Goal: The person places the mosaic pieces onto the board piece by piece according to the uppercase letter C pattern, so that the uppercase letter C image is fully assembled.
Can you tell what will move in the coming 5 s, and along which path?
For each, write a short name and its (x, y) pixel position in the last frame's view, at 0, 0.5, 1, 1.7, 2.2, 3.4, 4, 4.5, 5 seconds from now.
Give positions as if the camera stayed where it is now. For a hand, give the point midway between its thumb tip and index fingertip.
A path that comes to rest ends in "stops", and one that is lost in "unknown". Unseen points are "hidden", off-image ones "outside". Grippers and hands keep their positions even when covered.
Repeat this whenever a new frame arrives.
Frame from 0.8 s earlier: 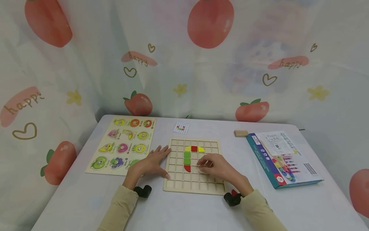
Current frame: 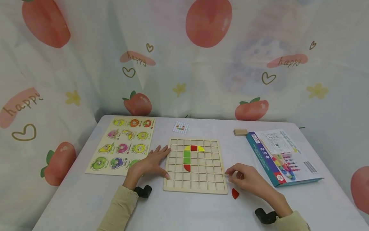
orange square mosaic piece: hidden (244, 185) (245, 187) (228, 176) (211, 168) (194, 168) stops
right hand: (233, 176) (246, 181) (248, 185) (232, 173) (217, 166) (202, 168) (216, 170) (234, 183) (239, 192)

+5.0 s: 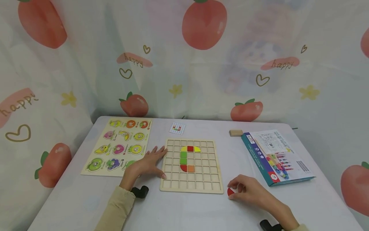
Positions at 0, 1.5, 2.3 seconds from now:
red quarter-circle mosaic piece: (230, 192) (213, 174) (200, 169)
right hand: (234, 191) (219, 172) (205, 166)

